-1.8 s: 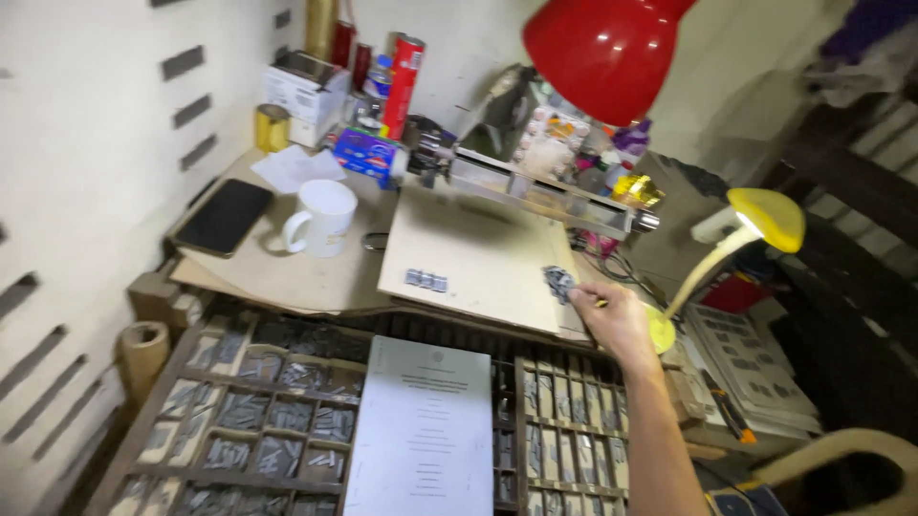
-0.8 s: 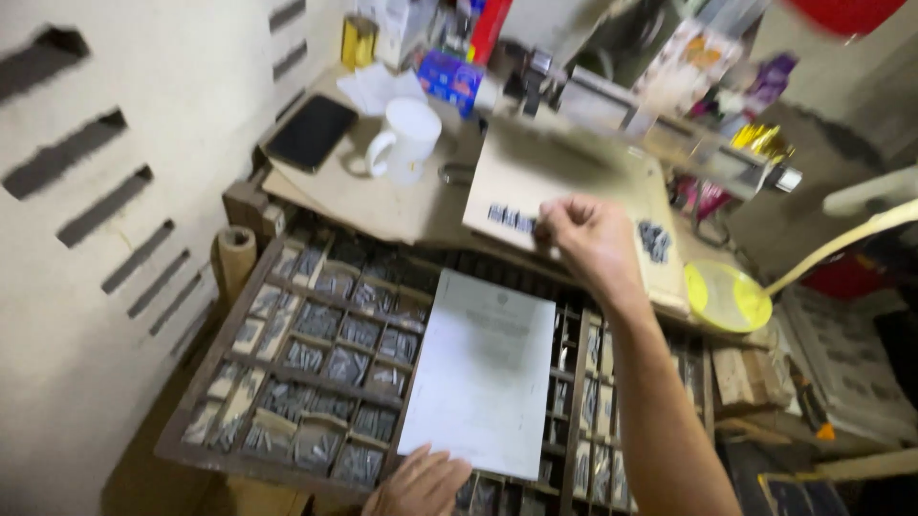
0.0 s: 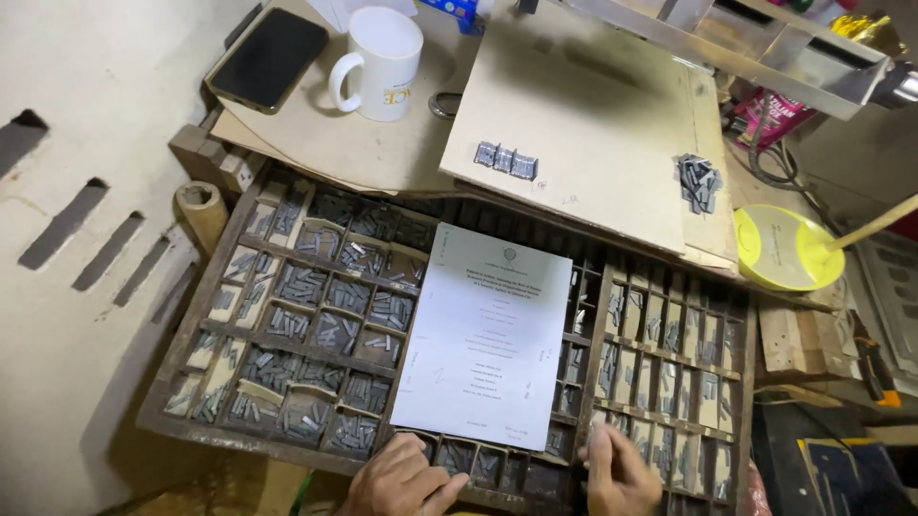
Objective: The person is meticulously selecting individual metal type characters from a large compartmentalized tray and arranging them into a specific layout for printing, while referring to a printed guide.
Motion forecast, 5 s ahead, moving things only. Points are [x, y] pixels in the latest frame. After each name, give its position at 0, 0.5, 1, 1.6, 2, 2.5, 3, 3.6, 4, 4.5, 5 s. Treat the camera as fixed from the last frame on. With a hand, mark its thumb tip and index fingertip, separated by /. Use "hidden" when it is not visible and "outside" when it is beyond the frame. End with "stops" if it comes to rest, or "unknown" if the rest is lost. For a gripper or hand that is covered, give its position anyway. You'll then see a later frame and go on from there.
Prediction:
small metal type piece: hidden hidden hidden hidden hidden hidden [722, 340] [627, 466] [615, 476] [553, 446] hidden
left hand: [461, 483]/[444, 489] [357, 319]/[367, 317] [351, 257]/[352, 254] [359, 256]/[356, 257] [332, 441]/[343, 393] [351, 410]/[359, 393] [355, 403]/[362, 392] [602, 489]/[612, 465] [606, 489]/[618, 470] [534, 469]/[555, 445] [514, 459]/[526, 440]

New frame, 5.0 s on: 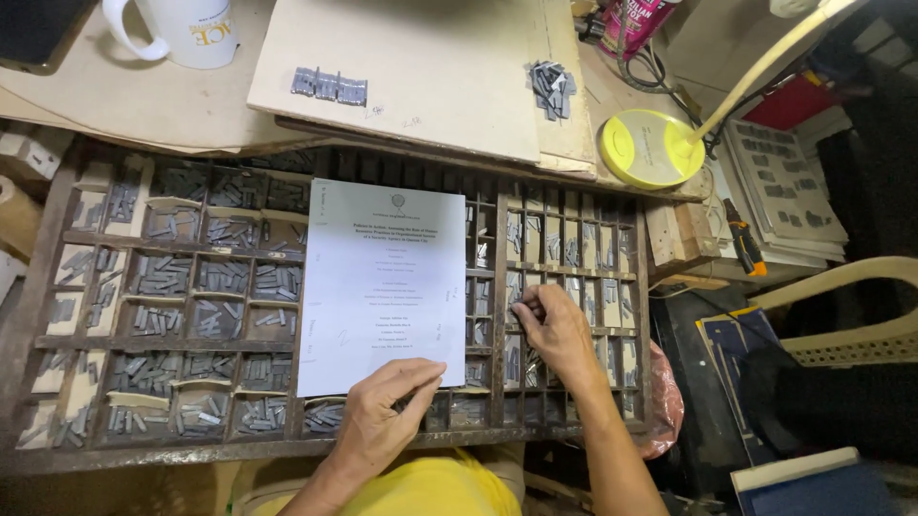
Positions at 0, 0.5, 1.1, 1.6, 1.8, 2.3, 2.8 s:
small metal type piece: [516, 304] [493, 409] hidden hidden hidden hidden hidden
small metal type piece: hidden hidden hidden hidden [594, 361] [528, 382] [500, 390]
left hand: [433, 389]/[442, 369] [466, 428]/[496, 411] [442, 415]/[454, 393] [445, 417]/[457, 398] [449, 412]/[459, 395] [488, 408]/[497, 381] [486, 412]/[492, 386]
right hand: [521, 310]/[526, 310] [491, 416]/[480, 420] [618, 365]/[614, 347] [597, 367]/[596, 354] [599, 366]/[602, 367] [538, 390]/[536, 375] [508, 405]/[507, 379]

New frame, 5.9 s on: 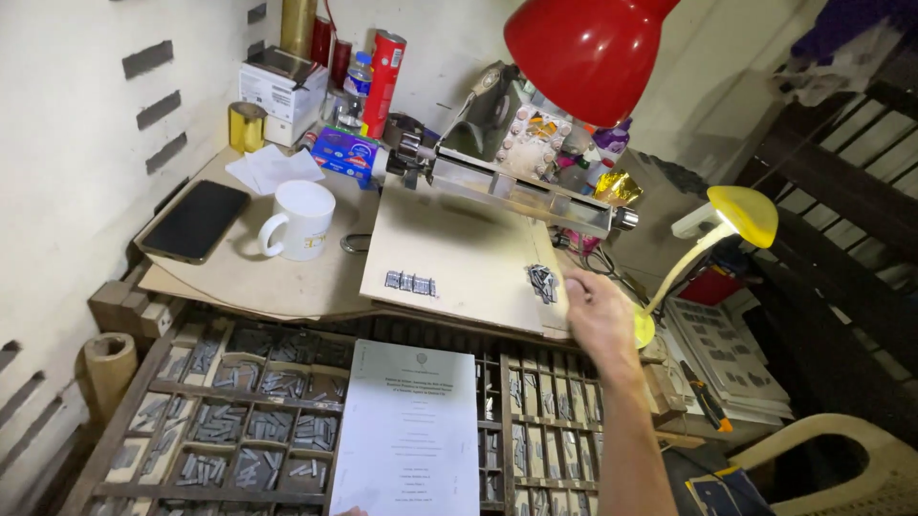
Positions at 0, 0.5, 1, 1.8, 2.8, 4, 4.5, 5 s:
thin metal spacer: hidden [515, 287] [425, 287] [431, 287] [431, 287] hidden hidden hidden
right hand: [550, 289]/[548, 276] [509, 298]/[510, 280] [421, 280]/[422, 298] [521, 351]/[511, 343] outside/[519, 514] unknown

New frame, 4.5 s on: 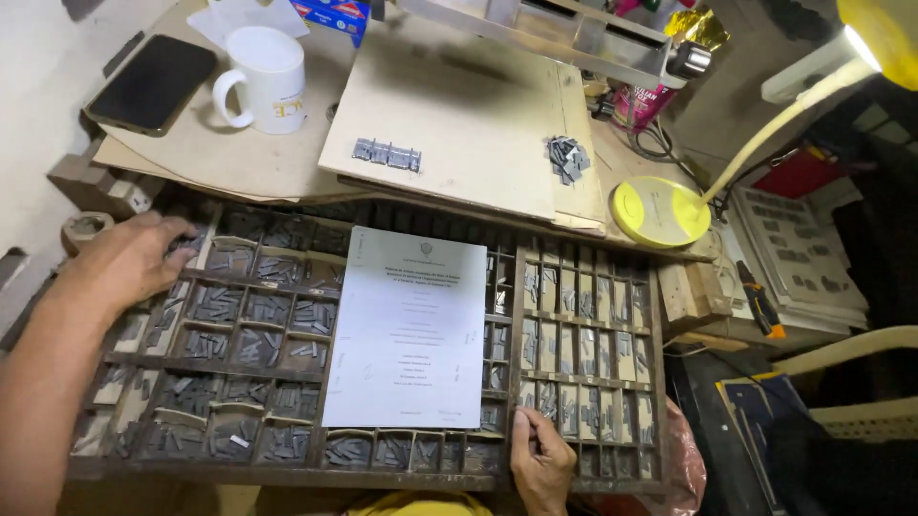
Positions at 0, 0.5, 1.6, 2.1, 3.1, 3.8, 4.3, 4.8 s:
small metal type piece: hidden hidden hidden [532, 294] [522, 411] [482, 438] hidden hidden
small stack of metal type: hidden hidden [434, 409] [404, 447] [471, 412] [477, 434] stops
left hand: [190, 253]/[194, 227] [289, 322]/[288, 324] [431, 429]/[439, 407] [441, 441]/[450, 415] [471, 431]/[476, 402] [472, 450]/[476, 419] [464, 460]/[476, 434] [464, 452]/[474, 432]
right hand: [520, 419]/[518, 408] [504, 413]/[502, 403] [484, 375]/[478, 381] [531, 302]/[536, 293] [532, 413]/[528, 399] [492, 447]/[485, 420] [638, 398]/[635, 385] [603, 359]/[603, 358]

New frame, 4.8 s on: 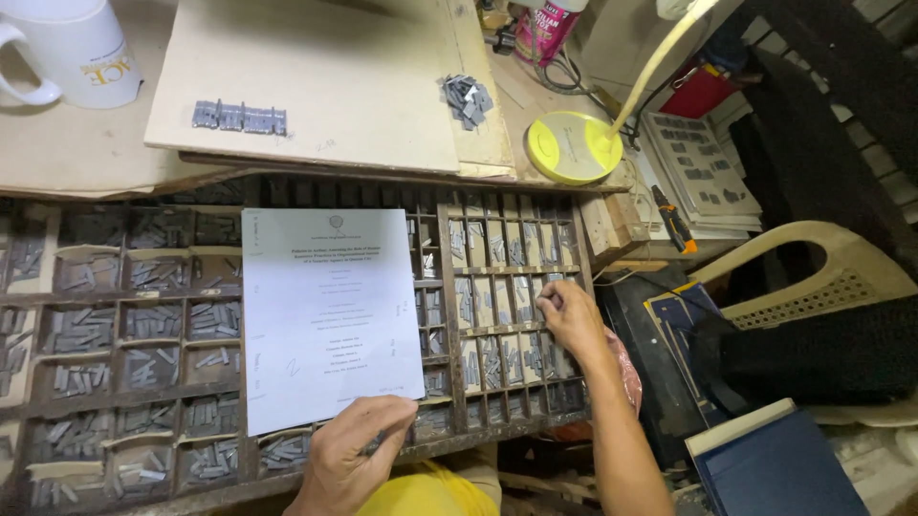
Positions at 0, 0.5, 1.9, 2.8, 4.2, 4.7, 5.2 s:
small stack of metal type: [413, 409] [435, 397] [462, 404] [453, 402] [457, 412] [397, 291] [321, 133]
left hand: [409, 426]/[415, 405] [434, 418]/[439, 391] [447, 426]/[461, 398] [446, 423]/[455, 396] [458, 424]/[454, 389] [379, 450]/[375, 371] unknown
right hand: [540, 302]/[540, 301] [554, 328]/[553, 324] [484, 412]/[468, 404] [549, 386]/[546, 373] [479, 426]/[463, 413] [417, 320]/[412, 317] [326, 143]/[327, 150]

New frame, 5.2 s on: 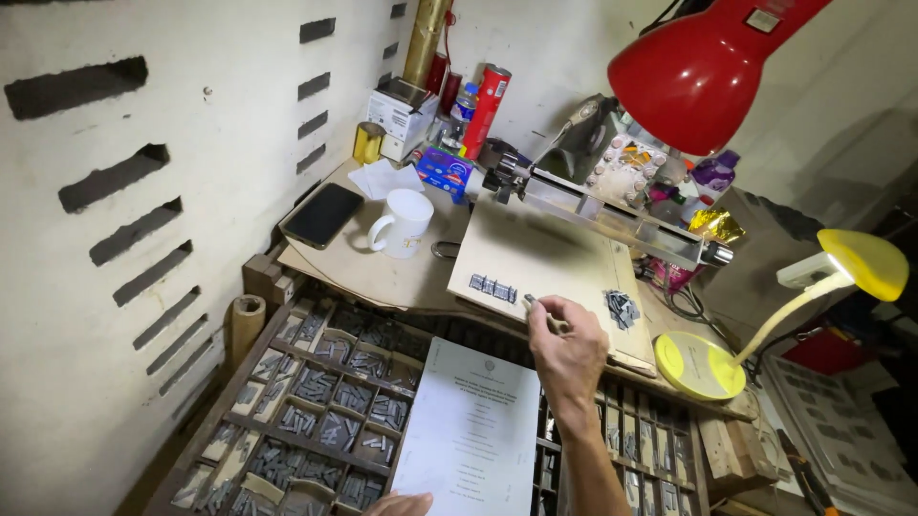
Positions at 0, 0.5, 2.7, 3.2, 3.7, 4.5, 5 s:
thin metal spacer: hidden hidden [633, 323] [535, 301] [527, 300] stops
small metal type piece: hidden hidden hidden hidden hidden [583, 426] outside
right hand: [537, 312]/[534, 316] [520, 311]/[523, 298] [630, 339]/[635, 328] [533, 299]/[535, 305] [534, 287]/[530, 295] [589, 435]/[583, 431] outside

